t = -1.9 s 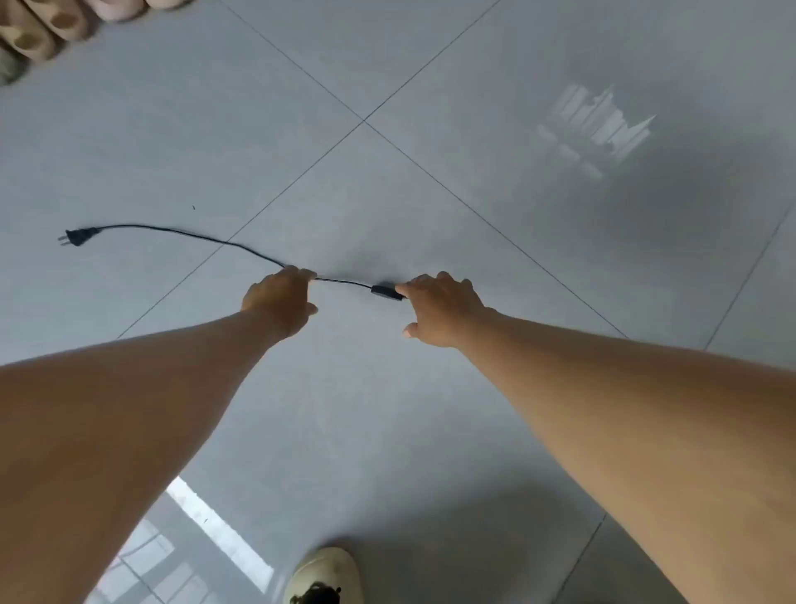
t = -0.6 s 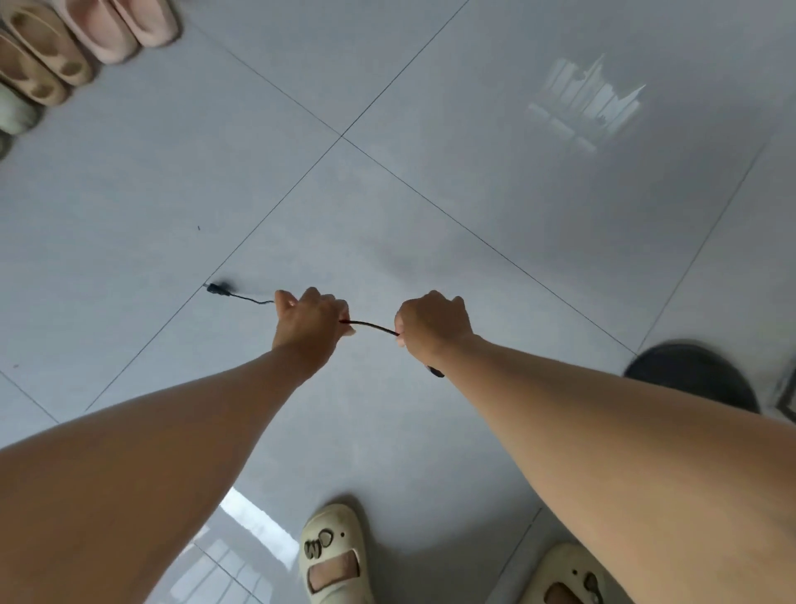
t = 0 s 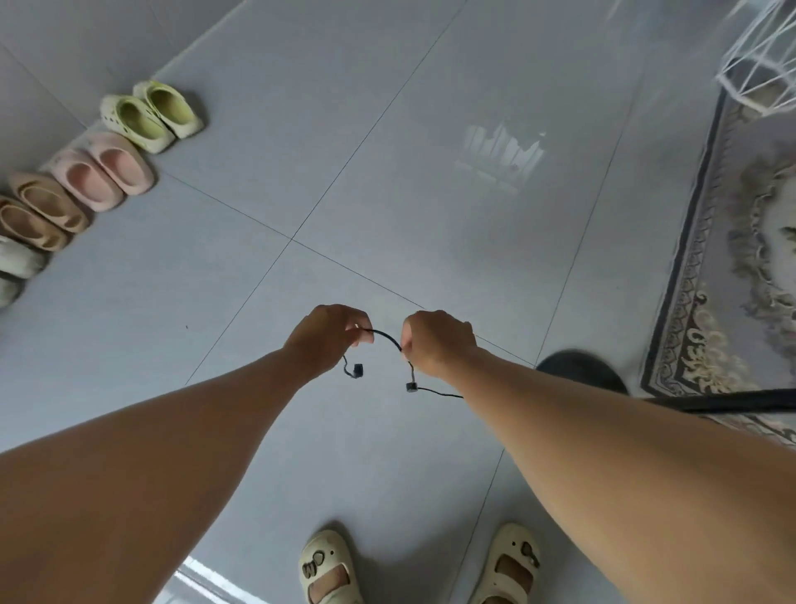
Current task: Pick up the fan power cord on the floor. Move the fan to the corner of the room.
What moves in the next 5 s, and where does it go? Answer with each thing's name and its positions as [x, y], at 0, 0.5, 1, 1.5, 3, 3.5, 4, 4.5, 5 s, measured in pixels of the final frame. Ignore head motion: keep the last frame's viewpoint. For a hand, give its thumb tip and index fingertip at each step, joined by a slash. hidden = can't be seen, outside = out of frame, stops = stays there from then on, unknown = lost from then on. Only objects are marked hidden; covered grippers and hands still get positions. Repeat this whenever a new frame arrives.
black power cord with plug: [389, 338] [510, 284] outside hidden outside hidden hidden outside outside
black standing fan with red blades: [696, 402] [696, 402] [696, 402] [696, 402] outside outside outside outside outside
left hand: [363, 333]/[371, 344] [442, 276]/[433, 289] outside unknown
right hand: [417, 347]/[407, 341] [567, 308]/[553, 307] outside outside outside unknown

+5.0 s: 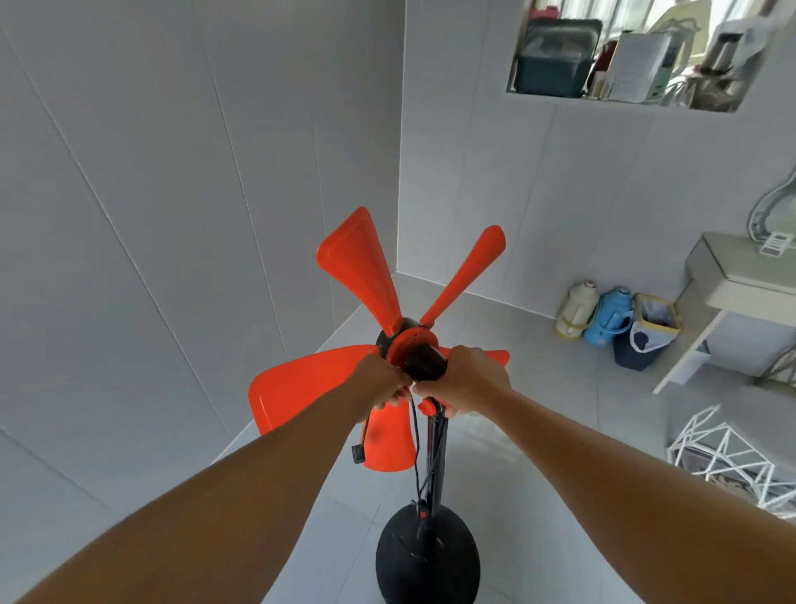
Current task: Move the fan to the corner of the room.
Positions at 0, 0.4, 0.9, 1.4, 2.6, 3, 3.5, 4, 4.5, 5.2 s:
black power cord with plug: [415, 433] [419, 306] [429, 231] [427, 196] [415, 174] [409, 183] [406, 185] [405, 185] [402, 183] [405, 178]
black standing fan with red blades: [423, 374] [427, 263] [434, 197] [431, 170] [416, 160] [410, 169] [406, 173] [405, 171] [401, 170] [405, 165]
left hand: [404, 383]/[407, 386] [416, 276]/[416, 275] [422, 212]/[426, 211] [423, 182]/[426, 183] [410, 170]/[412, 169] [404, 179]/[406, 178] [402, 180]/[403, 181] [401, 180]/[402, 180] [397, 178]/[399, 177] [402, 171]/[402, 175]
right hand: [408, 381]/[441, 378] [419, 271]/[440, 273] [426, 207]/[444, 208] [427, 180]/[438, 179] [415, 169]/[419, 169] [409, 177]/[413, 177] [405, 181]/[408, 181] [405, 179]/[406, 178] [401, 176]/[401, 176] [407, 172]/[408, 172]

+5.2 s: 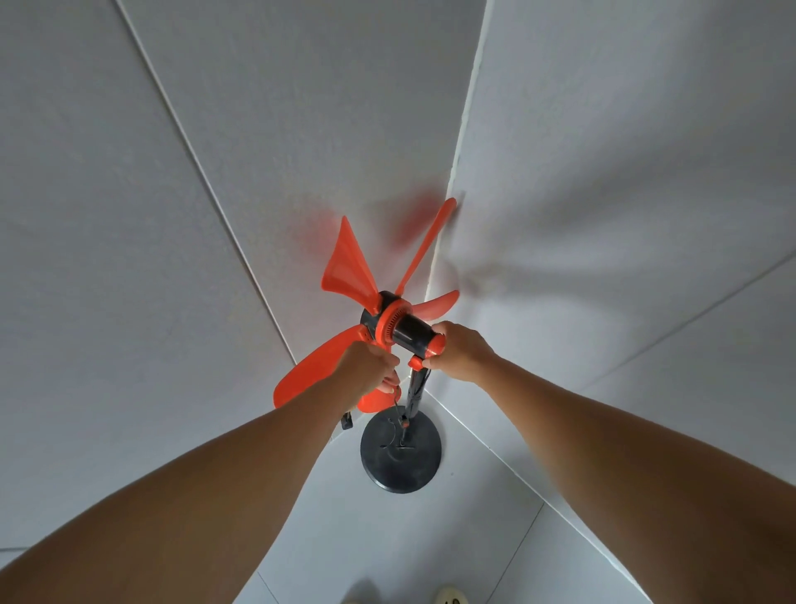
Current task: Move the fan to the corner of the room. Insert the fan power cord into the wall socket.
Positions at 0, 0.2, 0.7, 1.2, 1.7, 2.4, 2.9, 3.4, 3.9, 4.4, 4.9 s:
black power cord with plug: [397, 394] [402, 391] [438, 395] [565, 358] [622, 250] outside outside hidden hidden hidden outside
black standing fan with red blades: [410, 345] [408, 346] [388, 388] [388, 388] [388, 388] [388, 388] [388, 388] hidden hidden hidden hidden
left hand: [394, 361]/[396, 364] [397, 363]/[405, 362] [419, 329]/[418, 323] [440, 262]/[427, 282] outside/[614, 8] unknown
right hand: [416, 361]/[429, 337] [424, 366]/[431, 346] [433, 350]/[435, 343] [575, 286]/[558, 281] [615, 116]/[624, 99] outside unknown

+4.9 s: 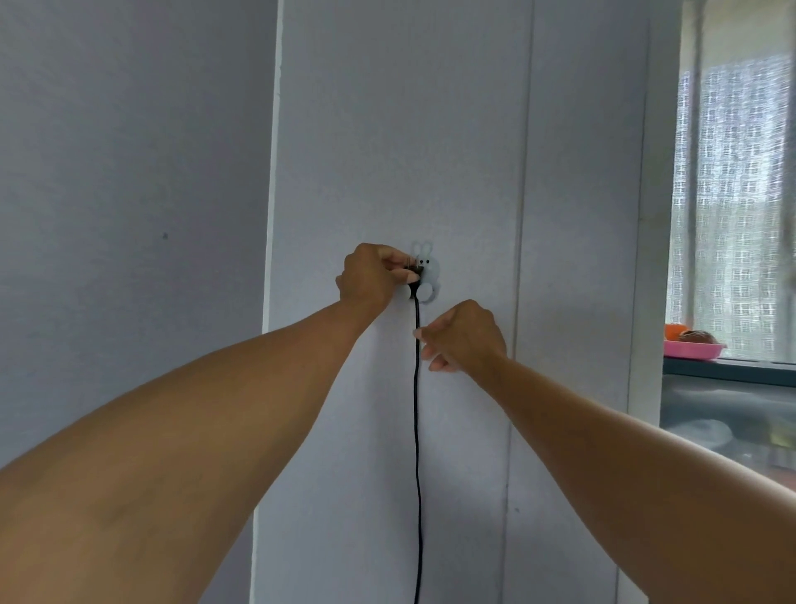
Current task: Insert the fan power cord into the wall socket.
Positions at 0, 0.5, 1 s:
right hand: [415, 332]/[424, 344] [406, 350]/[414, 360] [408, 350]/[417, 362]

